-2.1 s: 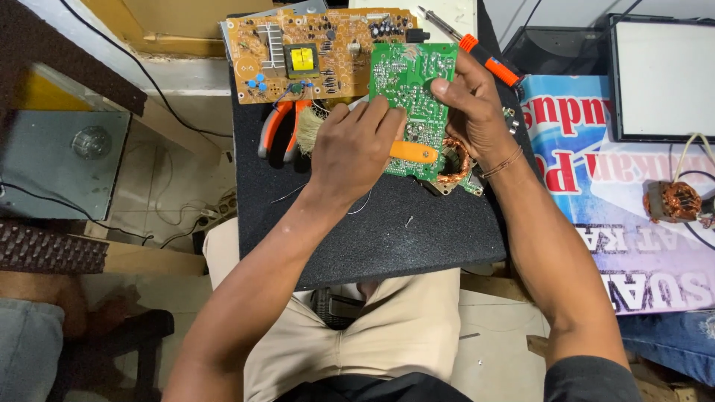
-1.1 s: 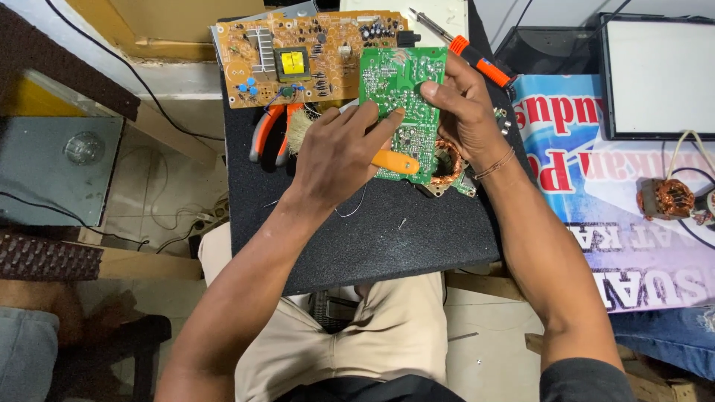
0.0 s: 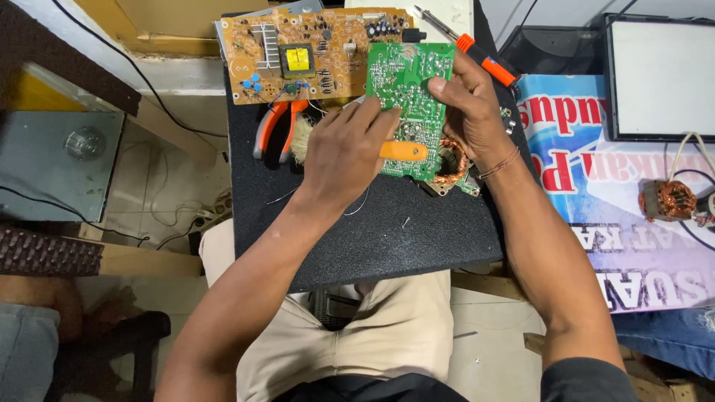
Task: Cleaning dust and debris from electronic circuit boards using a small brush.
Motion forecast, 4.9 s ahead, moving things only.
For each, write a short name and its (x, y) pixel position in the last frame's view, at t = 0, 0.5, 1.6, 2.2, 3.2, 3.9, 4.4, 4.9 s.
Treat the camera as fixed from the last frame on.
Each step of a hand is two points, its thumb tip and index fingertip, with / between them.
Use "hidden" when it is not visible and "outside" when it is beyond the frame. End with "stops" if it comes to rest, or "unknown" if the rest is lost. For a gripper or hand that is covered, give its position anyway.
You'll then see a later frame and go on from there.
small brush with orange handle: (388, 150) (370, 130) (382, 140) (373, 143) (369, 144) (366, 138) (371, 141) (371, 141)
left hand: (394, 126)/(395, 109) (392, 131)/(378, 112) (384, 136)/(385, 124) (391, 122)/(390, 114) (396, 139)/(381, 129) (380, 135)/(390, 100) (368, 129)/(393, 108) (381, 127)/(386, 114)
right hand: (430, 84)/(422, 49) (427, 83)/(425, 61) (423, 93)/(456, 96) (426, 89)/(421, 69) (426, 89)/(418, 54) (421, 92)/(418, 60) stops

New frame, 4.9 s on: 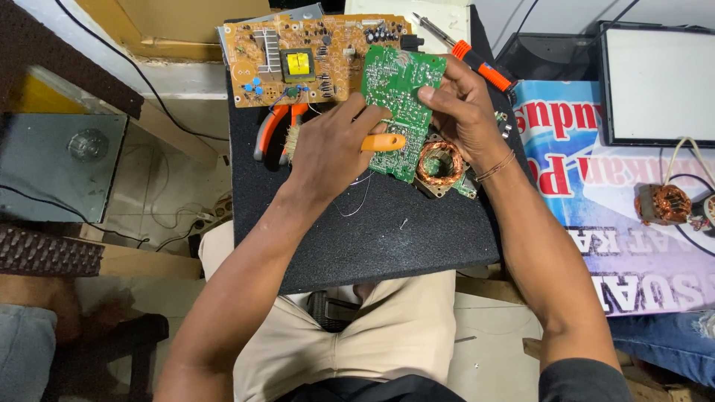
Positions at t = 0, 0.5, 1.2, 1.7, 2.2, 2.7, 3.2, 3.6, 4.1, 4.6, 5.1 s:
small brush with orange handle: (369, 143) (364, 140) (364, 139) (367, 141) (367, 134) (361, 129) (359, 129) (365, 130) (360, 125) (355, 128) (364, 129)
left hand: (379, 129)/(383, 116) (372, 129)/(388, 107) (369, 130)/(386, 109) (375, 131)/(383, 117) (373, 122)/(371, 105) (366, 129)/(371, 112) (369, 130)/(369, 111) (366, 140)/(370, 115) (376, 131)/(354, 115) (366, 131)/(361, 108) (358, 130)/(368, 107)
right hand: (417, 95)/(414, 66) (419, 94)/(416, 67) (418, 95)/(415, 66) (417, 94)/(416, 68) (418, 94)/(419, 72) (418, 95)/(428, 85) (417, 95)/(416, 73) (417, 95)/(427, 85) (417, 94)/(430, 86) (415, 94)/(420, 80) (416, 92)/(426, 83)

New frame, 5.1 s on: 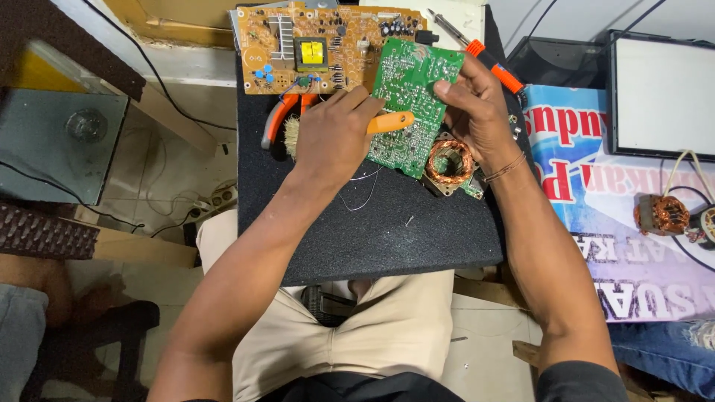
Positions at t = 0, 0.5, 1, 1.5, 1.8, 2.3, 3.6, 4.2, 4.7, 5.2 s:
small brush with orange handle: (375, 124) (378, 123) (377, 122) (377, 122) (381, 123) (382, 123) (372, 115) (389, 135) (397, 137) (387, 137)
left hand: (369, 124)/(381, 102) (371, 128)/(384, 99) (373, 122)/(386, 94) (375, 123)/(392, 107) (375, 122)/(393, 109) (378, 120)/(390, 106) (368, 122)/(373, 100) (374, 122)/(388, 102) (375, 121)/(387, 106) (376, 123)/(401, 108)
right hand: (434, 88)/(444, 80) (435, 89)/(437, 62) (436, 90)/(460, 88) (434, 91)/(436, 68) (433, 89)/(433, 61) (435, 87)/(446, 77) (433, 91)/(440, 71) (432, 91)/(432, 57) stops

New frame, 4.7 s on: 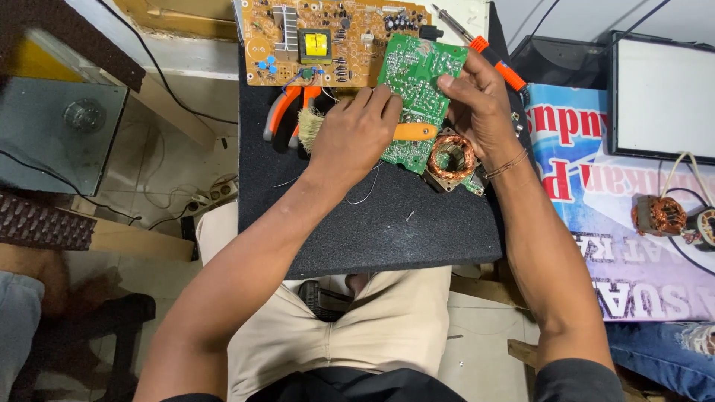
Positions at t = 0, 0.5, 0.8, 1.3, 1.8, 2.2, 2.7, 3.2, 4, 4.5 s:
small brush with orange handle: (400, 132) (390, 131) (387, 127) (382, 120) (385, 120) (383, 118) (380, 114) (375, 113) (376, 114) (363, 104)
left hand: (378, 115)/(390, 100) (379, 117)/(405, 102) (376, 124)/(403, 103) (380, 126)/(397, 101) (389, 128)/(392, 104) (386, 126)/(384, 98) (383, 119)/(382, 96) (384, 121)/(380, 95) (377, 123)/(382, 94) (371, 111)/(369, 81)
right hand: (437, 80)/(439, 52) (437, 83)/(437, 56) (438, 83)/(439, 51) (437, 83)/(442, 62) (437, 83)/(442, 61) (436, 82)/(445, 69) (436, 83)/(440, 53) (438, 82)/(437, 51) (437, 82)/(438, 44) (437, 83)/(440, 44)

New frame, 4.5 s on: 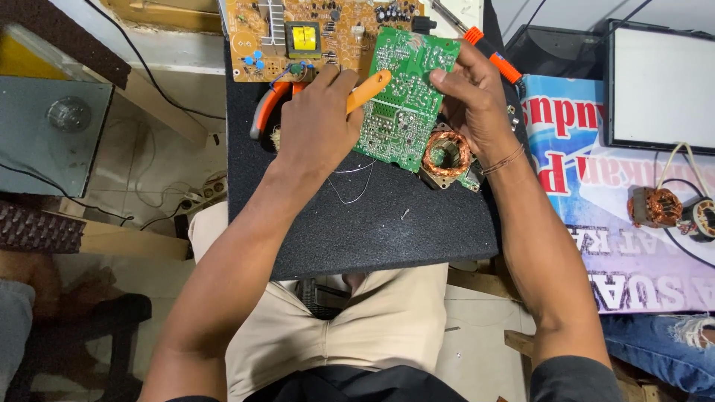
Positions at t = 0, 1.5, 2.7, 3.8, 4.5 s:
small brush with orange handle: (354, 99) (359, 102) (346, 98) (357, 90) (374, 95)
left hand: (362, 107)/(359, 75) (369, 111)/(352, 91) (359, 98)/(357, 93) (367, 94)/(354, 79) (375, 108)/(367, 85)
right hand: (429, 77)/(432, 35) (427, 77)/(427, 43) (428, 80)/(430, 55) (428, 80)/(425, 53) (428, 79)/(426, 50)

